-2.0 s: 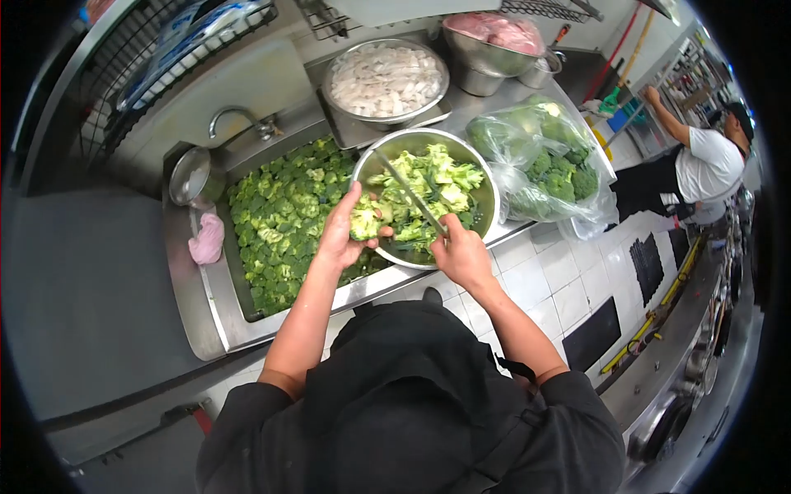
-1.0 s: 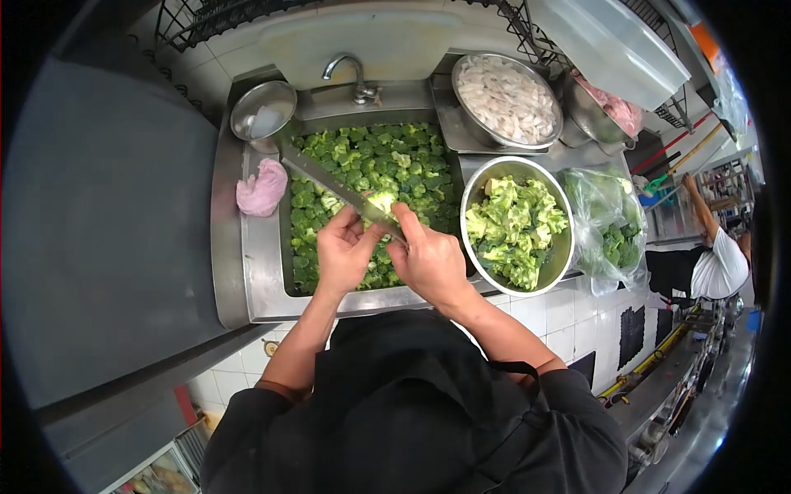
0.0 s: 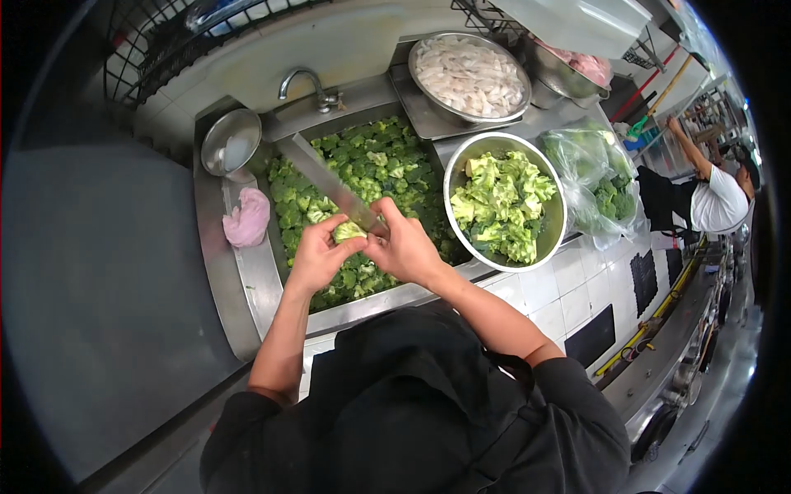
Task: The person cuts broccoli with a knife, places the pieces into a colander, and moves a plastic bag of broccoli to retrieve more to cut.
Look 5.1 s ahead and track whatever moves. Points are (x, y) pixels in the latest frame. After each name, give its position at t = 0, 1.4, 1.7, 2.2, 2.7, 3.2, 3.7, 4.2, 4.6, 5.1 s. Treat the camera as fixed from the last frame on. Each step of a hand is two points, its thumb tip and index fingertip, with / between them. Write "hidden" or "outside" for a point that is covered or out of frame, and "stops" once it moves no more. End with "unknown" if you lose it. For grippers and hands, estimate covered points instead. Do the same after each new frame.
steel cleaver: (336, 188) (648, 241) (649, 217) (559, 191) (574, 168) (574, 152) (604, 161) (457, 154) (396, 134) (374, 133)
large broccoli head: hidden (622, 205) (621, 158) (477, 186) (506, 199) (521, 198) (500, 203) (428, 211) (358, 228) (323, 236)
left hand: (359, 238)/(353, 208) (609, 217)/(625, 204) (617, 162)/(597, 129) (447, 165)/(488, 166) (478, 178)/(511, 177) (523, 185)/(522, 160) (489, 191)/(491, 174) (409, 204)/(418, 181) (328, 225)/(348, 185) (285, 220)/(339, 176)
right hand: (371, 237)/(376, 209) (636, 258)/(634, 256) (635, 236)/(634, 235) (551, 232)/(550, 223) (553, 215)/(562, 201) (584, 212)/(589, 196) (588, 219)/(594, 206) (477, 223)/(483, 204) (426, 212)/(429, 189) (397, 203)/(401, 185)

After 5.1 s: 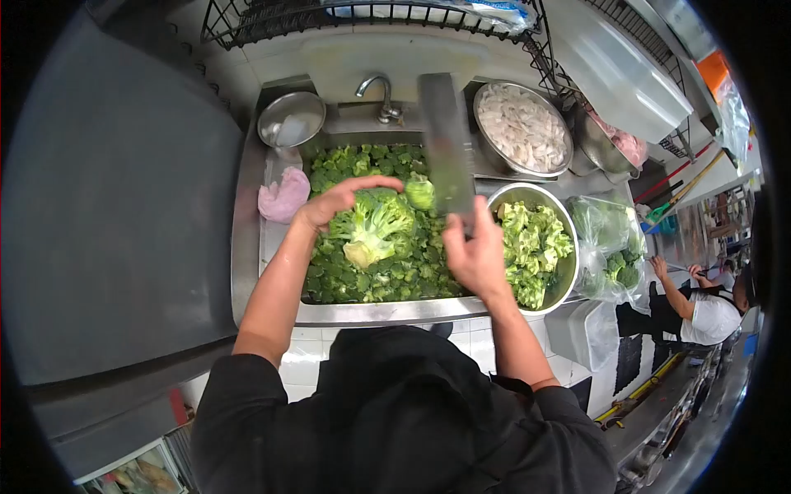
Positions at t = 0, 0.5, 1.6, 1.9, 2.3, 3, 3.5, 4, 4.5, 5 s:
steel cleaver: (447, 151) (447, 201) (493, 172) (506, 191) (498, 217) (486, 190) (460, 197) (440, 172) (480, 169) (505, 172)
large broccoli head: (374, 226) (382, 220) (424, 215) (344, 223) (470, 234) (462, 229) (324, 225) (422, 238) (428, 229) (415, 229)
left hand: (350, 199)/(400, 179) (345, 212)/(381, 197) (378, 205)/(408, 172) (302, 207)/(346, 188) (459, 185)/(467, 194) (451, 186)/(460, 190) (287, 210)/(328, 193) (409, 183)/(444, 186) (406, 186)/(435, 185) (399, 172)/(427, 194)
right hand: (449, 216)/(457, 202) (461, 259)/(467, 243) (484, 243)/(494, 227) (494, 244)/(501, 233) (512, 275)/(524, 258) (492, 249)/(501, 234) (461, 248)/(466, 237) (462, 252)/(469, 232) (481, 246)/(492, 228) (500, 242)/(507, 226)

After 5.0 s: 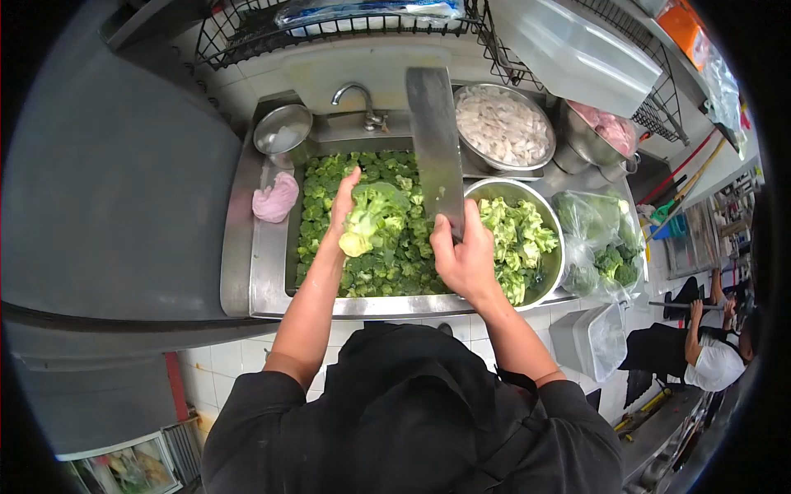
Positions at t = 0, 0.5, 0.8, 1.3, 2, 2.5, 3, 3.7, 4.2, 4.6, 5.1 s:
steel cleaver: (436, 151) (429, 150) (397, 164) (502, 182) (462, 181) (405, 173) (369, 170) (447, 224) (486, 222) (503, 234) (457, 209)
large broccoli head: (373, 217) (381, 227) (379, 231) (396, 217) (387, 233) (377, 233) (369, 237) (410, 193) (476, 238) (458, 219) (377, 198)
left hand: (355, 165)/(386, 185) (374, 177)/(395, 191) (368, 174)/(396, 187) (368, 179)/(410, 190) (366, 212)/(384, 199) (372, 196)/(395, 185) (357, 181)/(382, 182) (386, 186)/(402, 185) (474, 210)/(477, 212) (452, 199)/(463, 194) (377, 202)/(371, 180)
right hand: (437, 218)/(445, 203) (442, 227)/(452, 211) (416, 235)/(424, 217) (492, 242)/(499, 230) (457, 253)/(463, 233) (412, 239)/(420, 222) (401, 227)/(408, 217) (463, 264)/(468, 250) (503, 273)/(506, 260) (505, 266)/(507, 260) (463, 249)/(463, 247)

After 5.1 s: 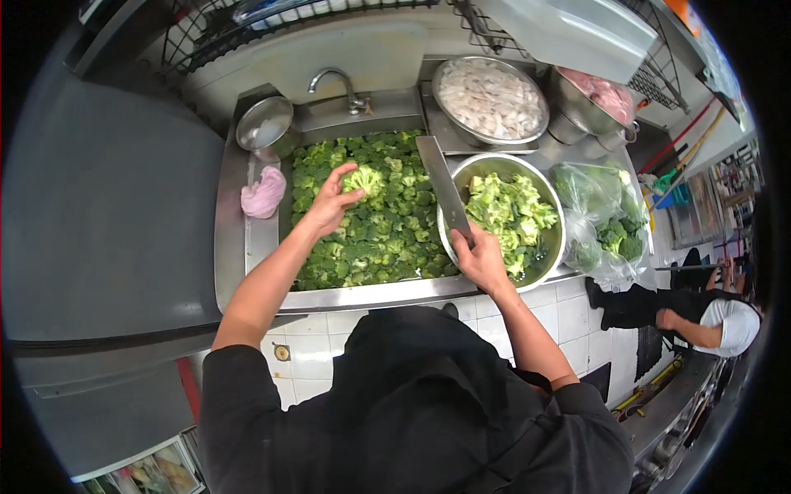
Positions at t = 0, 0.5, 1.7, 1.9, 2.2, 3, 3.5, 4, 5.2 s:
steel cleaver: (445, 190) (378, 169) (347, 149) (350, 152) (294, 189) (354, 161) (287, 190) (354, 151) (638, 319)
large broccoli head: (362, 184) (336, 178) (314, 189) (316, 189) (320, 191) (303, 194) (316, 183) (331, 202) hidden
left hand: (362, 189)/(355, 166) (325, 176)/(333, 164) (308, 188)/(319, 161) (326, 204)/(323, 174) (325, 213)/(320, 168) (317, 198)/(308, 178) (318, 209)/(322, 159) (331, 216)/(343, 173) (611, 239)/(632, 230)
right hand: (454, 231)/(455, 229) (391, 209)/(395, 205) (334, 199)/(346, 189) (336, 208)/(342, 203) (341, 224)/(341, 187) (370, 204)/(383, 176) (330, 220)/(325, 184) (353, 207)/(363, 184) (620, 333)/(621, 329)

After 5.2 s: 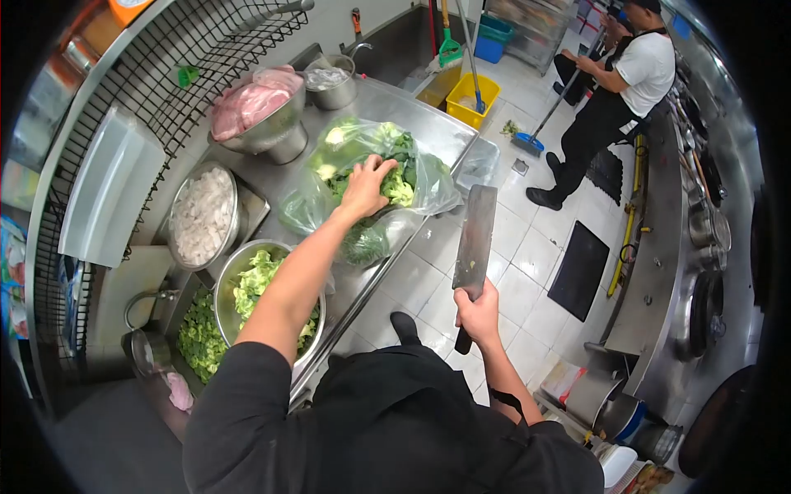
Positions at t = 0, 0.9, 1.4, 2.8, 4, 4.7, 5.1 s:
steel cleaver: (475, 247) (250, 299) (168, 456) (149, 359) (134, 388) (138, 394) (122, 383)
broccoli head: (386, 183) (234, 314) (212, 323) (172, 387) (167, 401) (169, 396) (171, 392)
clear plastic bag of broccoli: (365, 185) (336, 203) stops
left hand: (379, 200)/(393, 165) (206, 315)/(219, 299) (211, 323)/(197, 306) (174, 394)/(160, 369) (167, 412)/(158, 388) (170, 409)/(157, 380) (171, 407)/(161, 381)
right hand: (458, 287)/(461, 279) (277, 339)/(270, 319) (178, 420)/(183, 419) (183, 389)/(180, 382) (164, 410)/(160, 406) (172, 412)/(167, 406) (158, 416)/(154, 410)

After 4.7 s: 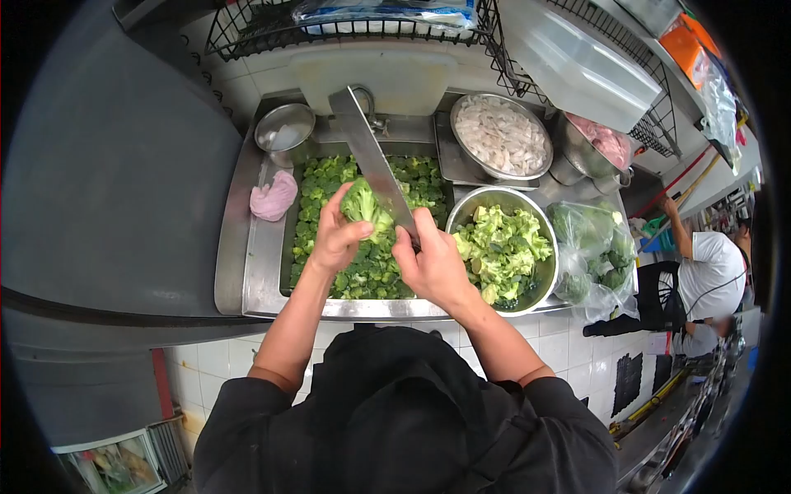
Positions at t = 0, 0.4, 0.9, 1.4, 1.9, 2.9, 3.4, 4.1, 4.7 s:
steel cleaver: (374, 164) (444, 143) (409, 154) (369, 147) (374, 171) (429, 151) (452, 217) (497, 222) (505, 223)
broccoli head: (368, 207) (365, 205) (360, 202) (361, 205) (367, 213) (360, 205) (444, 209) (471, 230) (461, 238)
left hand: (366, 221)/(358, 176) (349, 217)/(352, 181) (349, 210)/(348, 176) (366, 227)/(362, 176) (368, 228)/(367, 180) (357, 204)/(373, 181) (429, 191)/(433, 195) (475, 201)/(471, 207) (480, 217)/(472, 218)
right hand: (399, 234)/(411, 225) (427, 225)/(441, 216) (405, 220)/(416, 215) (394, 235)/(404, 224) (391, 239)/(401, 236) (438, 219)/(450, 216) (477, 272)/(483, 262) (508, 273)/(511, 266) (505, 267)/(511, 264)

